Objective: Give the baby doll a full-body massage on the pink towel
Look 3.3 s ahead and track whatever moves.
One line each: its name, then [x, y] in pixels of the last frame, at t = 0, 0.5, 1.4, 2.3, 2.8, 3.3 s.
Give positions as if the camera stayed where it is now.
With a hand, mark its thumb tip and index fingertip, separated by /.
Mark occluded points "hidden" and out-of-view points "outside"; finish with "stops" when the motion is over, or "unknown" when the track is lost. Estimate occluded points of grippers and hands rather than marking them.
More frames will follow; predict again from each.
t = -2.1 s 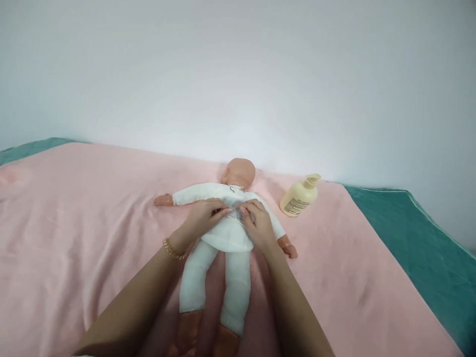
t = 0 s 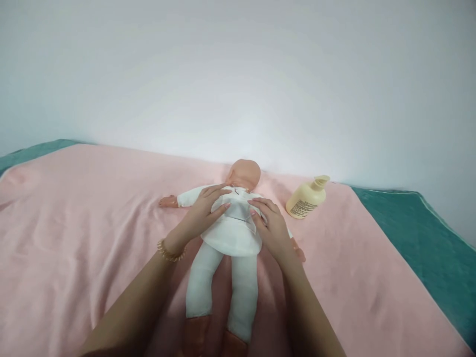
left hand: [229, 204]/[233, 193] [236, 245]/[223, 251] [234, 217]/[227, 226] [230, 204]/[232, 200] [232, 206]/[234, 199] [233, 207]/[235, 197]
right hand: [252, 210]/[246, 202] [234, 243]/[241, 260] [244, 222]/[239, 229] [248, 208]/[245, 201] [242, 209]/[241, 202] [240, 210]/[240, 198]

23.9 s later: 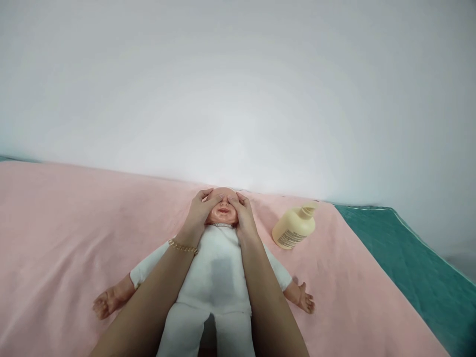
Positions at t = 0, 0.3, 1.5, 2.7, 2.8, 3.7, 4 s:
left hand: [224, 193]/[216, 189] [221, 191]/[216, 189] [220, 191]/[216, 189] [222, 193]/[215, 189] [222, 193]/[215, 189] [218, 195]/[217, 192] [223, 214]/[213, 197]

